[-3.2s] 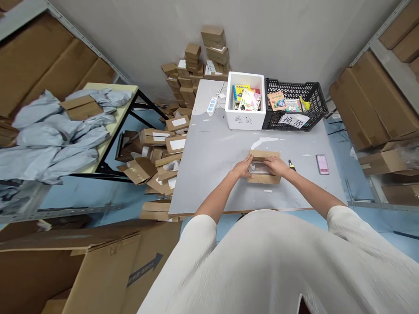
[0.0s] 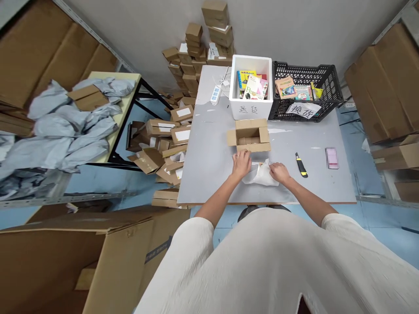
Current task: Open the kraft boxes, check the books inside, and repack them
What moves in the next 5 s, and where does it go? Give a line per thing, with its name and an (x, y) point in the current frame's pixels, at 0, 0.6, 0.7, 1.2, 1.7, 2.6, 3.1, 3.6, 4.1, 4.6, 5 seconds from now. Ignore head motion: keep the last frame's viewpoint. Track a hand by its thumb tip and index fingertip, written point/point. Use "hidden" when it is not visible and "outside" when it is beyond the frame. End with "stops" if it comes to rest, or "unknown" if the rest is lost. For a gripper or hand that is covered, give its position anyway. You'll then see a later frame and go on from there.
white foam wrapping pouch: (261, 174) (260, 182) (261, 182) (264, 182) (261, 174) (271, 167) (278, 162) (277, 158) (261, 140) (250, 140) (251, 139)
small peach-colored book: (261, 166) (262, 176) (263, 176) (266, 177) (257, 170) (256, 164) (260, 168) stops
left hand: (249, 159)/(251, 153) (254, 176)/(255, 172) (257, 177)/(257, 173) (258, 183)/(263, 173) (258, 180)/(252, 171) (266, 170)/(266, 166) (280, 158)/(281, 152) (271, 151)/(274, 149) (252, 144)/(259, 139) (247, 150)/(249, 143) (248, 149)/(251, 141)
right hand: (272, 170)/(271, 170) (268, 180)/(267, 176) (270, 181)/(269, 177) (274, 181)/(273, 176) (273, 173)/(275, 170) (275, 163)/(275, 164) (285, 159)/(279, 156) (287, 148)/(281, 149) (263, 138)/(258, 131) (253, 143)/(250, 141) (260, 140)/(256, 138)

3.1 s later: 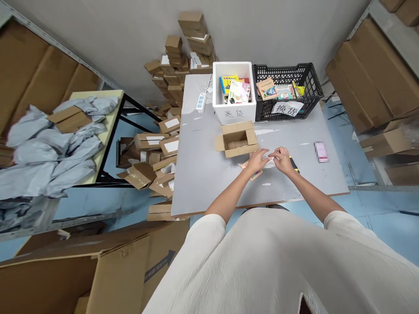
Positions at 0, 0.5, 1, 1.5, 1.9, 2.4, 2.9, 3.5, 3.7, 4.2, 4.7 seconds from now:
white foam wrapping pouch: (268, 161) (266, 158) (247, 142) (239, 144) (239, 142) (237, 138) stops
small peach-colored book: (251, 170) (251, 170) (251, 170) (251, 170) (251, 170) (254, 169) (251, 169) (257, 172) (259, 170) (272, 158) (278, 152)
left hand: (269, 157)/(270, 151) (259, 152)/(262, 150) (239, 147)/(245, 141) (236, 153)/(238, 147) (237, 152)/(239, 145) (246, 168)/(251, 164) (253, 181)/(252, 175) (257, 180)/(255, 176) (262, 178)/(260, 174) (272, 159)/(270, 163) (272, 152)/(270, 153)
right hand: (275, 158)/(268, 155) (274, 147)/(269, 148) (248, 140)/(243, 134) (241, 146)/(239, 144) (247, 142)/(243, 141) (268, 155)/(264, 154) (259, 175)/(257, 172) (261, 176)/(263, 176) (263, 173)/(266, 172) (275, 168)/(273, 166) (284, 156)/(284, 156)

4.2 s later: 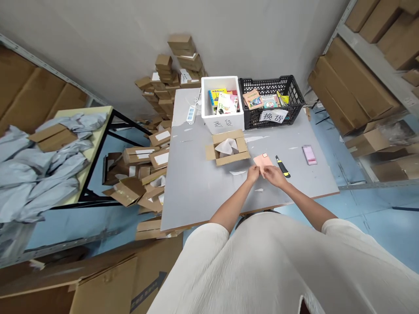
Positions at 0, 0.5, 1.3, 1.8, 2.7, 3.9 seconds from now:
small peach-colored book: (263, 164) (268, 157) (265, 154) (276, 140) (269, 100) (269, 100)
left hand: (262, 164)/(261, 168) (262, 157)/(260, 159) (263, 149)/(262, 154) (275, 149)/(273, 150) (268, 120)/(263, 119) (266, 151)/(266, 148)
right hand: (265, 173)/(263, 171) (273, 161)/(274, 160) (273, 161)/(273, 160) (282, 147)/(284, 147) (273, 119)/(276, 118) (272, 153)/(271, 152)

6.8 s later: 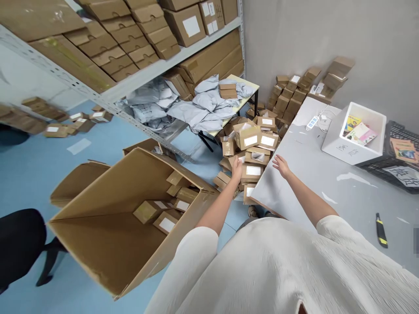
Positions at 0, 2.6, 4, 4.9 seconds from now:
long sealed kraft box: hidden (153, 184) (179, 178) (154, 206)
left hand: (243, 158)/(238, 154) (149, 227)/(151, 225) (177, 204)/(177, 201) (139, 219)/(136, 222)
right hand: (274, 156)/(274, 154) (169, 198)/(172, 198) (182, 187)/(171, 181) unknown

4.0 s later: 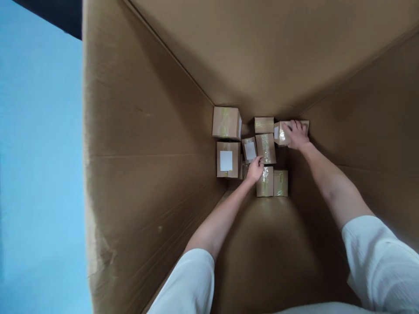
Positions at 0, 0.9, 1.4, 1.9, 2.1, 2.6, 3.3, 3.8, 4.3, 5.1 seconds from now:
long sealed kraft box: (291, 133) (265, 160) outside outside outside outside outside stops
left hand: (262, 161)/(264, 156) (239, 158)/(229, 148) (367, 235)/(362, 186) outside outside outside outside (289, 235)/(298, 211) (255, 187)/(259, 174) (257, 164)/(256, 159)

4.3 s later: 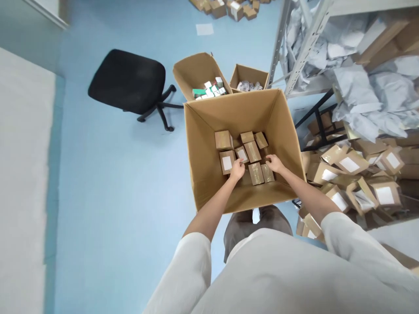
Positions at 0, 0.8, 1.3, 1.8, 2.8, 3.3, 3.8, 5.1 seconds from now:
kraft box with yellowish tape: (253, 152) (253, 152) (250, 151) (250, 151) (251, 141) (264, 135) (378, 195) outside
left hand: (243, 165)/(244, 159) (248, 163)/(248, 160) (252, 162)/(249, 160) (251, 162)/(248, 159) (254, 157)/(250, 150) (253, 159)/(251, 147) (336, 198)/(338, 182) (363, 233)/(367, 229)
right hand: (267, 162)/(265, 158) (257, 162)/(257, 160) (255, 162)/(255, 157) (254, 160)/(256, 157) (257, 156)/(260, 151) (264, 166)/(270, 155) unknown

